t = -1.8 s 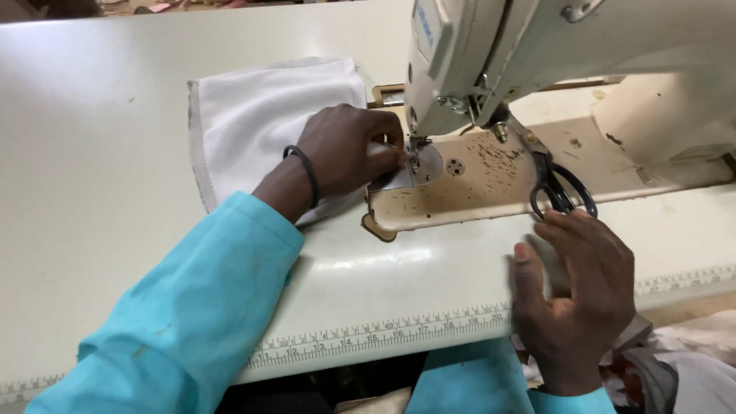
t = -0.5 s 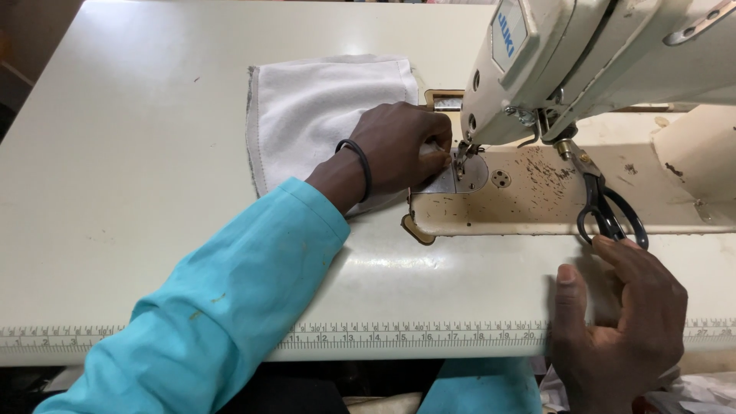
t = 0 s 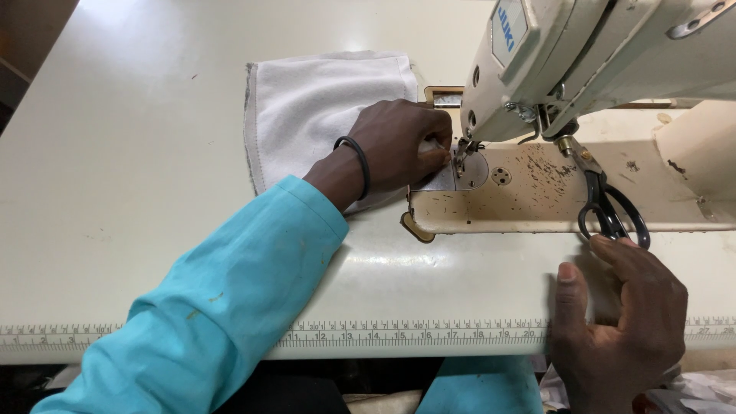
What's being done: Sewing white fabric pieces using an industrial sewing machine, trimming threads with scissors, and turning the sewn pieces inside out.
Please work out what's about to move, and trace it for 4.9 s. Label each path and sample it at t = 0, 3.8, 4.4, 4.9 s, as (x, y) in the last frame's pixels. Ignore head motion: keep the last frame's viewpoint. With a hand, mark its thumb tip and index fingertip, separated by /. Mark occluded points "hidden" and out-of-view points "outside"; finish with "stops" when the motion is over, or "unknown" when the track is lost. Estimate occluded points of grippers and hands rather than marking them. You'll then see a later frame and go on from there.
black-handled scissors: (596, 184) (596, 184) (613, 206) (495, 320)
left hand: (441, 153)/(440, 151) (399, 159)/(390, 158) (413, 176)/(403, 171) (409, 153)/(405, 156)
right hand: (574, 264)/(600, 244) (678, 247)/(690, 232) (619, 227)/(619, 239) (529, 357)/(496, 355)

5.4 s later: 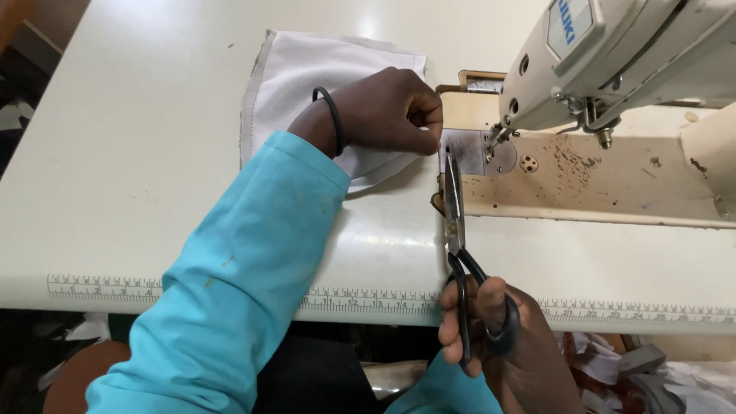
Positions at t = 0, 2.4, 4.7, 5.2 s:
black-handled scissors: (459, 255) (709, 252) hidden hidden
white rectangular fabric with grey backing: (330, 106) (311, 221) (349, 258) (349, 258)
left hand: (424, 143)/(423, 147) (418, 235)/(412, 218) (411, 295)/(398, 287) (400, 314)/(391, 304)

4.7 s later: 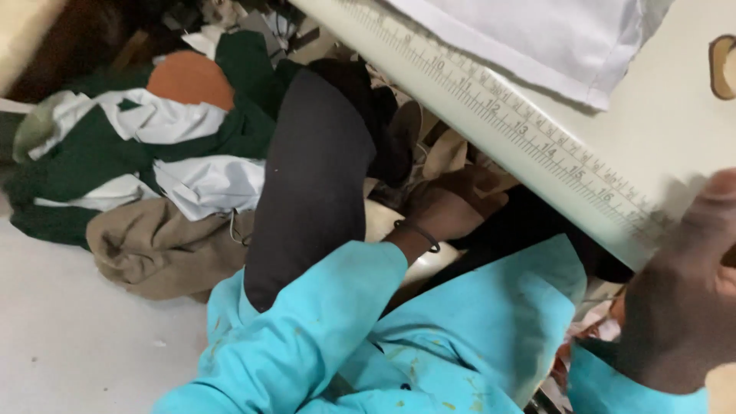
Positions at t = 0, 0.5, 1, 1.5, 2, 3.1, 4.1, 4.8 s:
cream sewn fabric cap piece: (444, 156) (444, 156) (444, 156) (421, 164) (438, 169) (421, 182) (423, 211) (586, 308)
left hand: (507, 190)/(491, 178) (467, 206)/(461, 194) (465, 197)/(458, 194) (410, 179)/(403, 183) (431, 193)/(434, 191) (431, 201)/(426, 206) (311, 208)/(367, 191) (494, 395)/(538, 383)

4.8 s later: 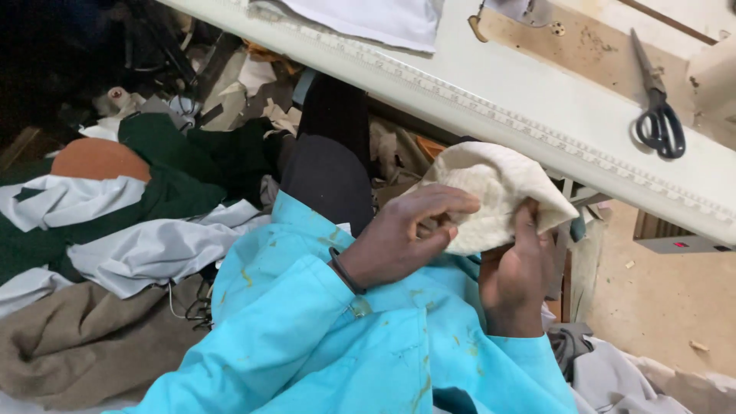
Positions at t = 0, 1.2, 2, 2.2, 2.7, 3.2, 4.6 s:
cream sewn fabric cap piece: (495, 195) (473, 184) (448, 191) (431, 181) (395, 149) (413, 130) (429, 139)
left hand: (454, 222)/(476, 199) (418, 132)/(429, 140) (397, 144)/(435, 154) (386, 145)/(422, 147) (354, 131)/(382, 122) (336, 129)/(363, 109) (442, 222)/(449, 218)
right hand: (529, 196)/(523, 180) (525, 207)/(515, 199) (522, 197)/(491, 179) (493, 204)/(497, 200) (408, 251)/(406, 228) (518, 207)/(513, 210) (451, 201)/(451, 174)

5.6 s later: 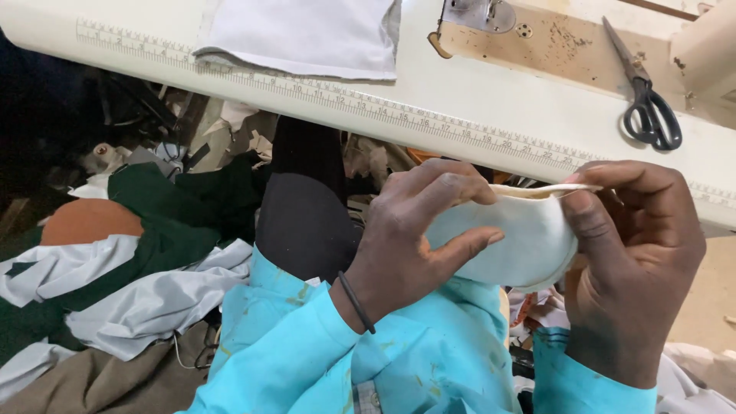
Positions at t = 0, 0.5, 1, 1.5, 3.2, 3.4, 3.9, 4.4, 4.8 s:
cream sewn fabric cap piece: (508, 233) (525, 215) (538, 195) (575, 194) (618, 276) (614, 265) (492, 236) (487, 260) (485, 255)
left hand: (504, 231)/(492, 198) (523, 185)/(512, 178) (544, 159)/(528, 136) (533, 191)/(516, 161) (482, 273)/(487, 260) (467, 255)/(470, 246) (424, 195)/(431, 187) (486, 230)/(485, 205) (475, 212)/(473, 199)
right hand: (569, 188)/(595, 176) (581, 178)/(632, 155) (606, 146)/(607, 118) (686, 139)/(681, 136) outside outside (604, 268)/(597, 262) (495, 232)/(489, 219) (503, 226)/(510, 218)

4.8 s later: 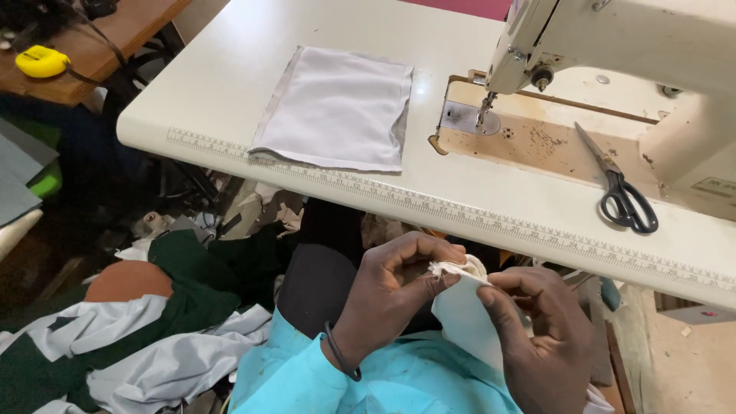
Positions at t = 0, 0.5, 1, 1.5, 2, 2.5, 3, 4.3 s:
black-handled scissors: (614, 181) (614, 181) (614, 181) (614, 181) (614, 181) (619, 182) (608, 190) (513, 304)
cream sewn fabric cap piece: (469, 313) (453, 207) (451, 198) (449, 174) (435, 154) (437, 155) (444, 155) (451, 152)
left hand: (455, 273)/(455, 263) (524, 94)/(523, 91) (447, 154)/(428, 115) (483, 180)/(469, 144) (453, 157)/(438, 125) (460, 183)/(450, 138) (467, 195)/(457, 145) (476, 189)/(462, 144)
right hand: (485, 288)/(492, 282) (491, 203)/(506, 233) (491, 170)/(494, 169) (482, 135)/(482, 137) (639, 219)/(660, 214) (594, 202)/(623, 222) (605, 239)/(625, 244) (477, 364)/(517, 368)

